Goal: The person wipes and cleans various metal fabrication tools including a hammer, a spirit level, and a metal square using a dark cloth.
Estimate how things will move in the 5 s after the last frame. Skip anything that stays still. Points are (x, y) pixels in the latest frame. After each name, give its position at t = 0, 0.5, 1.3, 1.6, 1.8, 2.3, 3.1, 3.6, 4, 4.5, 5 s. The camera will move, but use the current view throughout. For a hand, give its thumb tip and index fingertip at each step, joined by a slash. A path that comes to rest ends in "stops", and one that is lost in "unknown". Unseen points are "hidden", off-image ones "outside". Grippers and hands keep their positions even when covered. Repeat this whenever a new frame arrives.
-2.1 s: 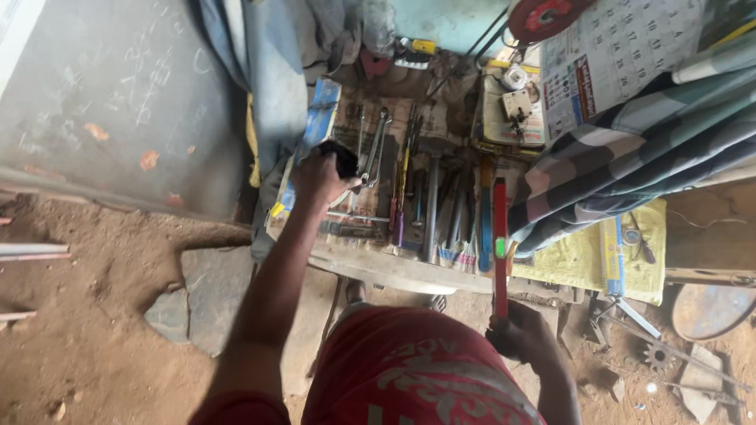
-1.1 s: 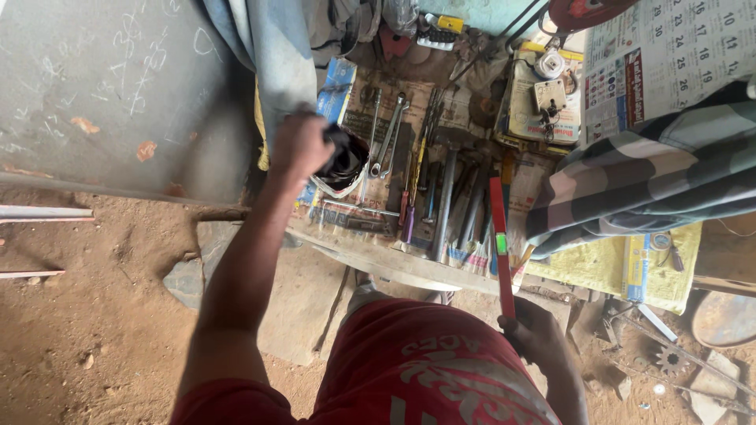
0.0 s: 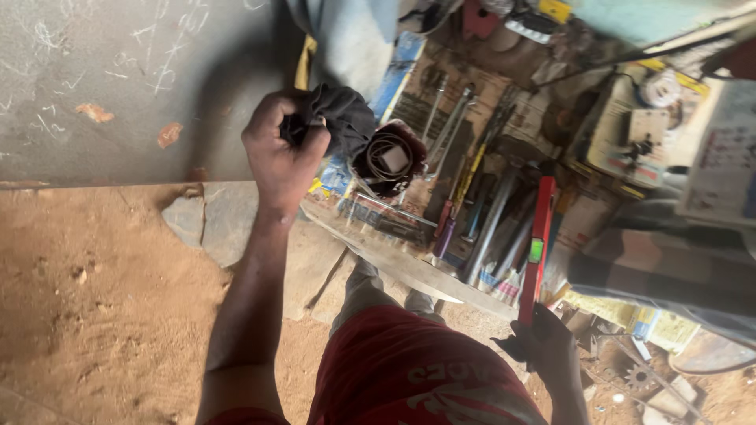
red spirit level: (536, 255) (544, 250) (539, 219) (551, 219) (543, 228) (536, 211) (353, 115) (389, 92) (389, 92) (389, 92) hidden
bunched black cloth: (331, 118) (331, 138) (388, 136) (393, 147) (393, 143) (385, 151) (385, 151) (385, 151) (385, 151) hidden hidden
dark wiping rag: (517, 345) (522, 338) (529, 310) (536, 315) (535, 330) (532, 327) (466, 320) (488, 328) (556, 361) (579, 411) outside
left hand: (317, 121)/(307, 113) (322, 134)/(309, 125) (419, 183)/(399, 147) (409, 174)/(393, 148) (420, 192)/(404, 157) (477, 234)/(472, 220) (345, 162)/(343, 139) (325, 138)/(325, 131) (486, 308)/(504, 296) (564, 380)/(551, 376) (638, 393)/(621, 382)
right hand: (516, 324)/(528, 305) (522, 321)/(540, 298) (532, 294)/(533, 273) (549, 295)/(539, 273) (545, 307)/(540, 283) (530, 300)/(535, 275) (452, 298)/(453, 276) (487, 311)/(490, 295) (598, 372)/(587, 358) outside/(623, 412) outside

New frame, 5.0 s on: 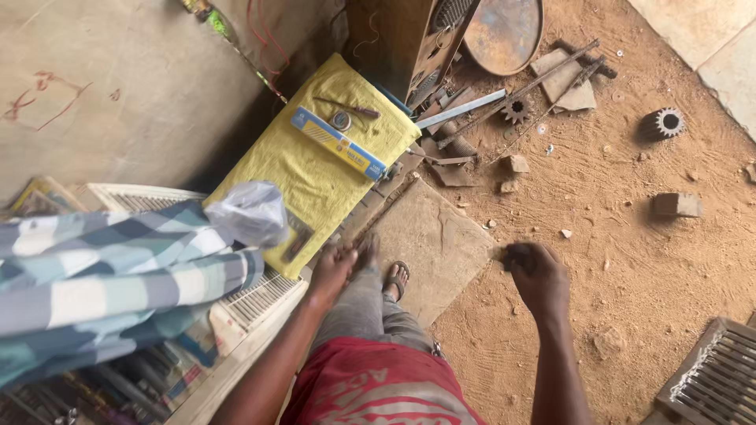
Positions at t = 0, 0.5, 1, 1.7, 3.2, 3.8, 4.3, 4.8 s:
dark wiping rag: (515, 256) (523, 254) (511, 204) (480, 180) (458, 128) (500, 179) (434, 112) (404, 127)
long blue and yellow box: (338, 144) (339, 143) (322, 166) (321, 166) (441, 149) (451, 161) (402, 93) (365, 100)
left hand: (352, 255)/(349, 258) (387, 147)/(353, 175) (342, 179)/(344, 191) (346, 182)/(344, 185) (435, 100)/(415, 102) (434, 131)/(433, 144) (370, 206)/(345, 203) (350, 167)/(336, 165)
right hand: (509, 267)/(515, 245) (542, 254)/(539, 242) (533, 195)/(525, 191) (492, 156)/(479, 161) (462, 140)/(446, 134) (494, 195)/(487, 180) (426, 125)/(430, 116) (404, 129)/(402, 123)

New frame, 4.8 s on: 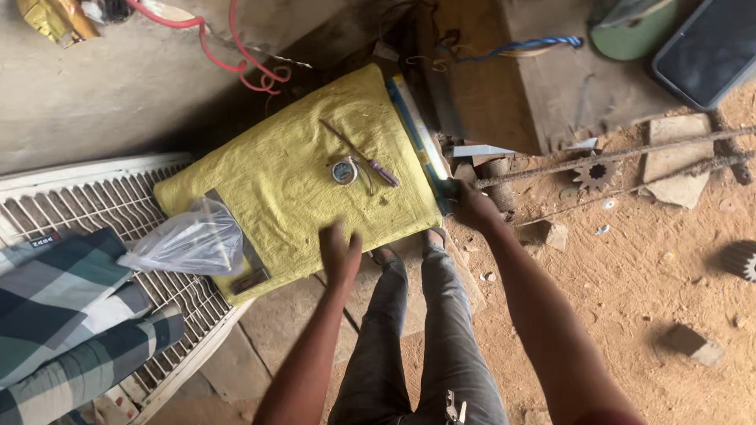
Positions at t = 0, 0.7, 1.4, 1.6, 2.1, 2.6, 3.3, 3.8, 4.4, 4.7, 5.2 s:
dark wiping rag: (450, 192) (395, 242) (323, 308) (375, 375) outside outside outside (324, 374) (358, 364) outside (303, 347)
long blue and yellow box: (419, 139) (428, 195) stops
blue tape measure: (344, 172) (372, 249) (314, 359) (332, 359) outside outside outside outside (332, 372) (332, 371) (306, 362)
left hand: (356, 232)/(343, 216) (376, 242)/(395, 232) (281, 333)/(345, 315) (280, 342)/(335, 328) outside outside outside/(123, 424) outside (290, 423)/(341, 384) outside/(331, 385) (248, 416)/(278, 387)
right hand: (449, 198)/(451, 184) (395, 282)/(419, 239) (312, 322)/(320, 298) (383, 336)/(337, 346) outside/(313, 418) outside outside (328, 376)/(300, 353) (344, 371)/(335, 359) outside/(338, 404) (292, 369)/(313, 342)

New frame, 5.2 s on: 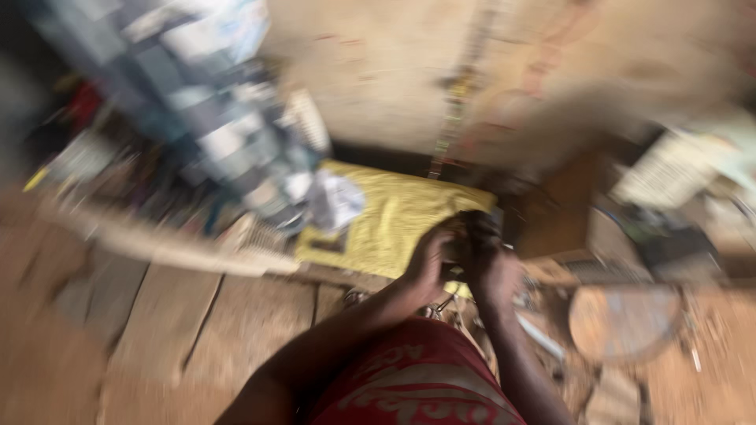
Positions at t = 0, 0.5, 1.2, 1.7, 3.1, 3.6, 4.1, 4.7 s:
dark wiping rag: (475, 234) (361, 275) (264, 262) (365, 283) outside (506, 302) (474, 350) (374, 343)
blue tape measure: (451, 251) (333, 236) (219, 227) (224, 201) stops
slim screwdriver: (463, 227) (463, 227) (463, 227) (463, 227) (477, 226) (471, 309) (401, 333) (347, 354)
left hand: (451, 231)/(466, 234) (307, 220)/(318, 211) (219, 234)/(189, 213) (239, 237)/(229, 215) (495, 245)/(485, 251) (482, 306)/(467, 308) (372, 322)/(361, 320) (327, 348)/(308, 363)
right hand: (465, 238)/(472, 240) (369, 269)/(363, 274) (276, 268)/(267, 246) (387, 268)/(377, 268) outside (497, 313)/(487, 304) (508, 357)/(504, 337) (380, 350)/(387, 346)

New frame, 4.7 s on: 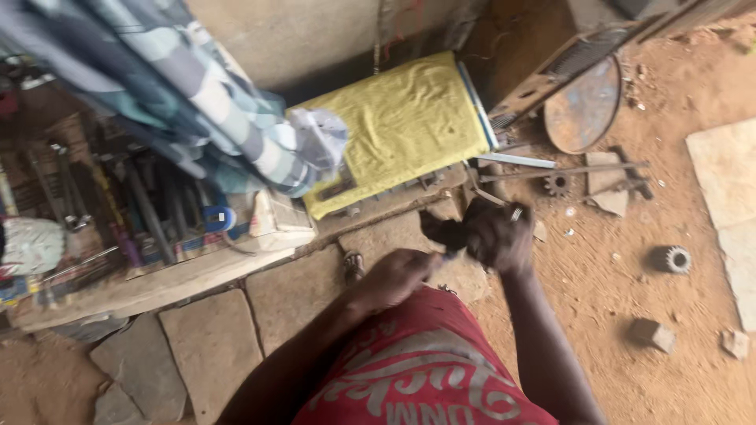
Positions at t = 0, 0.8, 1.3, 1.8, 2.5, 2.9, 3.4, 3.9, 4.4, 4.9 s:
dark wiping rag: (463, 231) (375, 276) (282, 356) (271, 307) (409, 256) (463, 227) (503, 260) (468, 243) (432, 259) (465, 328)
slim screwdriver: (446, 259) (327, 247) (210, 323) (96, 258) hidden hidden hidden hidden hidden hidden
translucent plastic bag: (319, 139) (319, 139) (319, 139) (319, 139) (319, 139) (308, 161) (312, 163) (307, 165) (319, 268) (288, 336)
left hand: (437, 261)/(426, 288) (353, 259)/(344, 244) (197, 308)/(220, 298) (129, 257)/(127, 264) (313, 269)/(316, 261) (291, 147)/(297, 134) (300, 146)/(298, 148) (312, 177)/(307, 170) (298, 281)/(288, 276) (288, 331)/(284, 331)
right hand: (474, 230)/(474, 225) (363, 283)/(355, 271) (256, 338)/(277, 328) (272, 301)/(274, 281) (418, 259)/(419, 250) (468, 228)/(466, 225) (510, 257)/(509, 258) (471, 242)/(469, 242) (427, 258)/(436, 252) (453, 320)/(453, 318)

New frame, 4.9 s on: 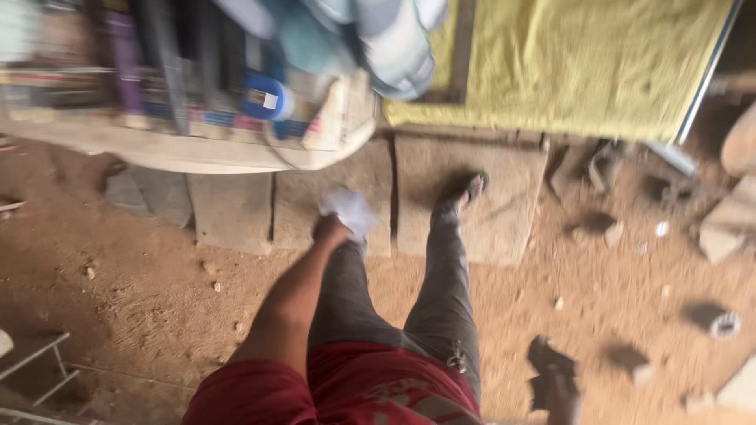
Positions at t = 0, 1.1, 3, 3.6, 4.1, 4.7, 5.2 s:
dark wiping rag: (549, 371) (537, 385) outside outside outside outside outside
metal try square: (458, 59) (498, 102) outside outside outside outside outside
left hand: (357, 219)/(351, 213) (480, 133)/(487, 112) outside outside outside outside outside
right hand: (542, 353)/(540, 346) (542, 388)/(539, 372) outside outside outside outside outside

